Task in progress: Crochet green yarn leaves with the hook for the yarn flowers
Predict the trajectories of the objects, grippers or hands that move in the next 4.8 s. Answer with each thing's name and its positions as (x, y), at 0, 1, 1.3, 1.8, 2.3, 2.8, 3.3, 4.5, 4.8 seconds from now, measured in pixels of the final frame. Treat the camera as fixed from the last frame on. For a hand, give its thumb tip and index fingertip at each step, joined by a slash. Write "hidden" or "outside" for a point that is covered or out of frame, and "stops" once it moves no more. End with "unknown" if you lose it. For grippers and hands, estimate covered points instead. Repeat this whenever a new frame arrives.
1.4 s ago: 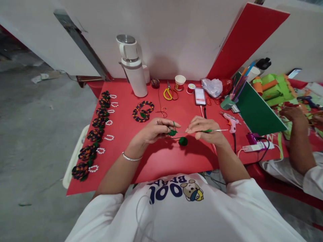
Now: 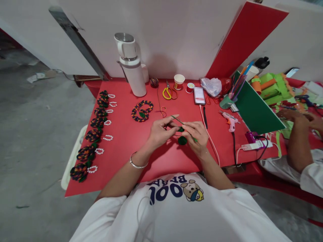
green-handled crochet hook: (192, 136) (200, 124) (200, 123) (194, 131) (195, 127) (189, 136) (204, 129) (194, 134) (191, 138)
green crocheted yarn leaf: (181, 129) (178, 128) (178, 127) (176, 125) (176, 126) (177, 126) (176, 129) (177, 127) (172, 130)
left hand: (181, 128)/(179, 115) (174, 129)/(177, 118) (176, 127)/(176, 117) (175, 125)/(174, 115) (175, 123)/(173, 116) (176, 126)/(177, 115) (175, 127)/(177, 120) (180, 125)/(178, 115) (177, 123)/(176, 117)
right hand: (182, 133)/(180, 128) (191, 126)/(184, 128) (192, 124)/(185, 126) (184, 130)/(178, 128) (185, 124)/(179, 125) (179, 140)/(176, 131) (195, 130)/(187, 133) (186, 130)/(180, 130) (180, 138)/(175, 136)

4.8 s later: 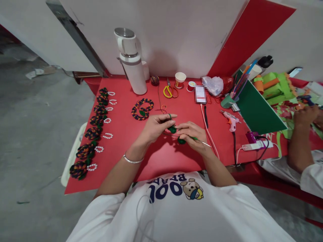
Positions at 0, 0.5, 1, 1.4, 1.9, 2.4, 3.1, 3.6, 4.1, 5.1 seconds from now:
green-handled crochet hook: (192, 138) (198, 136) (197, 136) (187, 137) (187, 137) (192, 131) (195, 132) (199, 134) (202, 134) (202, 128)
left hand: (178, 122)/(177, 116) (177, 128)/(178, 119) (178, 129)/(178, 115) (176, 123)/(177, 118) (179, 123)/(174, 109) (174, 124)/(174, 111) (176, 126)/(176, 111) (175, 127)/(177, 112) (174, 132)/(180, 118) (169, 131)/(182, 122)
right hand: (181, 138)/(176, 136) (186, 139)/(182, 139) (186, 135)/(182, 135) (177, 141)/(175, 138) (176, 135)/(174, 129) (180, 136)/(175, 128) (184, 136)/(177, 129) (185, 140)/(182, 130) (189, 141)/(184, 134) (190, 129)/(185, 129)

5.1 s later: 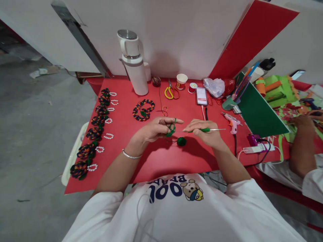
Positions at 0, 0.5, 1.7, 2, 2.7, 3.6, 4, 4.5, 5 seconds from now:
green-handled crochet hook: (203, 130) (196, 133) (181, 118) (193, 122) (201, 125) (202, 122) (208, 120) (205, 121) (205, 122)
green crocheted yarn leaf: (170, 132) (177, 132) (169, 123) (178, 124) (185, 122) (186, 119) (190, 117) stops
left hand: (170, 133)/(183, 124) (179, 132)/(183, 120) (173, 118)/(169, 120) (182, 119)/(178, 121) (192, 117)/(188, 120) (188, 114)/(186, 108) (187, 113)/(186, 99) (188, 117)/(187, 99) (186, 119)/(187, 100)
right hand: (191, 132)/(186, 132) (185, 132)/(179, 130) (170, 125)/(172, 114) (181, 122)/(179, 119) (189, 124)/(188, 119) (190, 116)/(187, 115) (196, 113)/(193, 114) stops

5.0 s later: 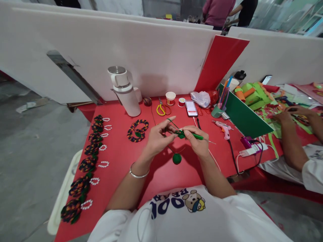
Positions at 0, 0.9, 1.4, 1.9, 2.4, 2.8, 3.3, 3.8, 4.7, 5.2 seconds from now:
left hand: (178, 135)/(177, 118) (179, 134)/(177, 118) (182, 135)/(178, 116) (179, 130)/(174, 115) (178, 131)/(176, 116) (179, 133)/(177, 117) (178, 135)/(176, 116) (176, 131)/(172, 114) (172, 129)/(170, 114) (171, 129)/(170, 114)

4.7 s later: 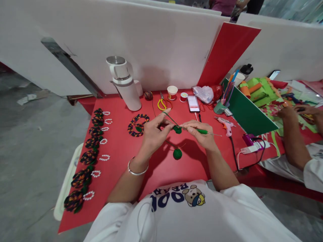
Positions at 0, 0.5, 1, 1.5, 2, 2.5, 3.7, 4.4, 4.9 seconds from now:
green-handled crochet hook: (200, 130) (200, 131) (199, 132) (196, 133) (189, 136) (190, 136) (194, 133) stops
left hand: (174, 124)/(172, 109) (173, 124)/(171, 109) (173, 124)/(171, 110) (173, 123)/(171, 109) (176, 122)/(169, 107) (175, 127)/(172, 112) (179, 124)/(179, 117) (183, 127)/(178, 112) (177, 126)/(176, 113)
right hand: (188, 128)/(183, 128) (187, 129)/(182, 129) (186, 129)/(181, 129) (184, 130)/(179, 128) (181, 132)/(177, 127) (182, 136)/(177, 134) (184, 134)/(179, 130) (183, 129)/(181, 124) (183, 130)/(181, 126)

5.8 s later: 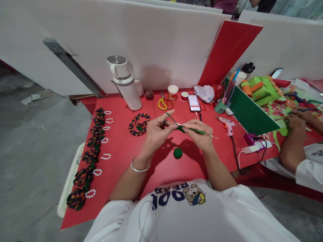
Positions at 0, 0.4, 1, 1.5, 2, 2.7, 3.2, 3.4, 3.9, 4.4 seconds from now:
green-handled crochet hook: (196, 131) (195, 133) (196, 130) (191, 135) (192, 135) (186, 137) (196, 132) (199, 132) (201, 130) (203, 130)
green crocheted yarn leaf: (181, 128) (180, 127) (181, 126) (178, 125) (178, 127) (173, 125) (174, 129) (173, 130) (176, 131) (173, 132)
left hand: (180, 125)/(175, 111) (175, 127)/(176, 109) (183, 132)/(184, 116) (179, 124)/(171, 105) (178, 125)/(171, 105) (175, 123)/(166, 102) (173, 128)/(171, 107) (171, 129)/(171, 109) (178, 127)/(176, 112) (175, 133)/(179, 116)
right hand: (184, 129)/(182, 126) (184, 129)/(182, 125) (184, 126)/(182, 123) (181, 129)/(179, 127) (181, 128)/(178, 126) (176, 129)/(176, 126) (181, 133)/(179, 129) (183, 133)/(181, 130) (185, 133)/(184, 130) (186, 135)/(184, 132)

